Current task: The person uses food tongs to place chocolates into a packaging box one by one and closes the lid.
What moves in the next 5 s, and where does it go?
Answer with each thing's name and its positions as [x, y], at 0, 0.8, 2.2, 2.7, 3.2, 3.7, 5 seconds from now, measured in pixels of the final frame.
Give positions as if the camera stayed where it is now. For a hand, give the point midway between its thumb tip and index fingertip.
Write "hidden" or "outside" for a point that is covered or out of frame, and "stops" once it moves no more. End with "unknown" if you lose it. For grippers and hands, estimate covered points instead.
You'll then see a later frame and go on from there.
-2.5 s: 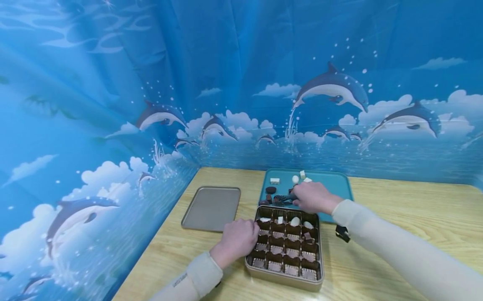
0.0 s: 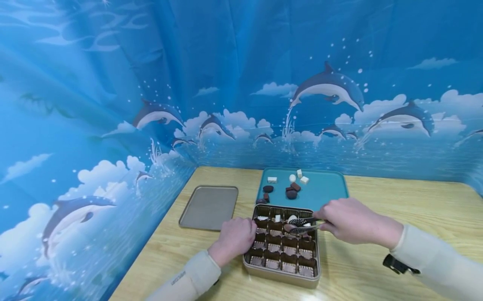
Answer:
metal food tongs: [306, 225] [291, 198] [279, 194] [282, 191] [290, 203] [290, 220] [276, 196]
brown chocolate: [266, 196] [266, 196] [266, 195] [268, 191] [274, 203] [276, 226] [275, 232]
right hand: [317, 229] [299, 199] [288, 199] [291, 193] [299, 203] [301, 223] [281, 197]

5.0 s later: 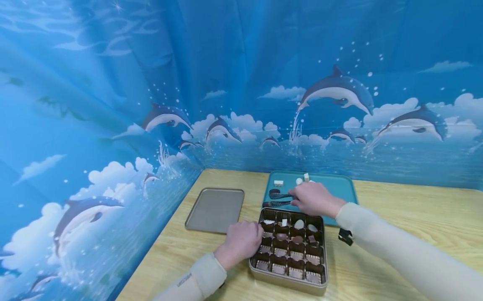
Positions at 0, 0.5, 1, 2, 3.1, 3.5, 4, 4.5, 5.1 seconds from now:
metal food tongs: [283, 200] [281, 203] [283, 198] [281, 221] [307, 209] [314, 201] [329, 191] [328, 186] [323, 185]
dark oval chocolate: [267, 204] [267, 204] [269, 200] [265, 223] [268, 232] stops
right hand: [288, 201] [286, 206] [288, 201] [293, 222] [315, 211] [325, 203] [335, 194] [334, 192] [329, 192]

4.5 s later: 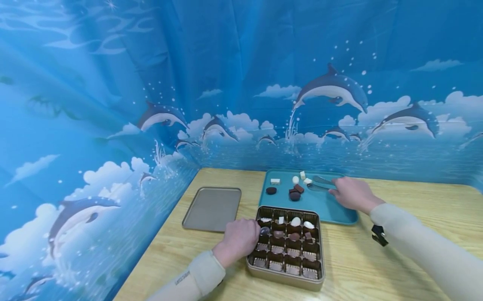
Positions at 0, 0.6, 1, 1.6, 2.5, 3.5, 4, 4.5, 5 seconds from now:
metal food tongs: [324, 184] [319, 183] [321, 185] [326, 190] [327, 201] [329, 245] [321, 210] [318, 182] [314, 177]
white square chocolate: [308, 181] [308, 182] [308, 184] [311, 188] [309, 200] [307, 248] [310, 255] stops
right hand: [330, 189] [325, 190] [326, 190] [333, 193] [338, 205] [341, 249] [330, 213] [326, 187] [323, 188]

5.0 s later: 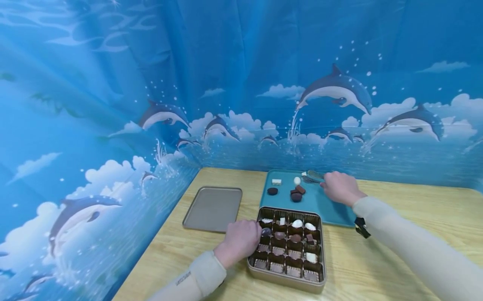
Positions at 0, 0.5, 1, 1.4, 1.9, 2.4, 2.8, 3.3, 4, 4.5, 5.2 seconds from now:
metal food tongs: [316, 178] [315, 179] [313, 177] [311, 178] [316, 180] [314, 195] [315, 222] [312, 245] [312, 207] [314, 185] [303, 180]
white block chocolate: [304, 175] [304, 175] [303, 175] [301, 176] [304, 177] [299, 193] [295, 220] [292, 246] [294, 253] stops
right hand: [325, 190] [323, 189] [320, 189] [318, 188] [323, 189] [324, 201] [324, 224] [324, 250] [321, 209] [318, 188] [311, 190]

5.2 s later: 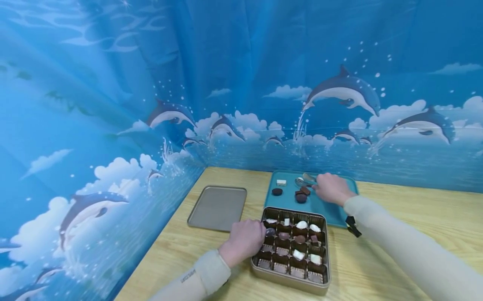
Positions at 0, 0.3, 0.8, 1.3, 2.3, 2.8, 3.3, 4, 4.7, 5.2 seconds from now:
metal food tongs: [308, 181] [307, 182] [305, 183] [304, 183] [299, 218] [294, 242] [296, 216] [299, 183] [293, 182] [293, 183]
white oval chocolate: [300, 181] [300, 181] [297, 182] [296, 183] [283, 219] [280, 245] [282, 250] stops
right hand: [316, 191] [314, 191] [312, 191] [313, 191] [311, 227] [308, 251] [307, 220] [305, 185] [299, 183] [300, 186]

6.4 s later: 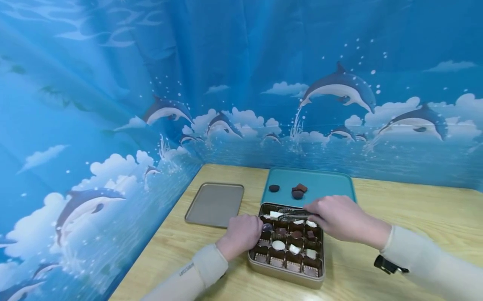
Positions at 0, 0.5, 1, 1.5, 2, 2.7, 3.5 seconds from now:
metal food tongs: [294, 215] [286, 232] [283, 233] [303, 205] [313, 196] [311, 196] [317, 205]
white rectangular chocolate: [276, 215] [267, 234] [263, 239] stops
right hand: [305, 214] [297, 235] [296, 233] [312, 206] [321, 198] [318, 198] [326, 206]

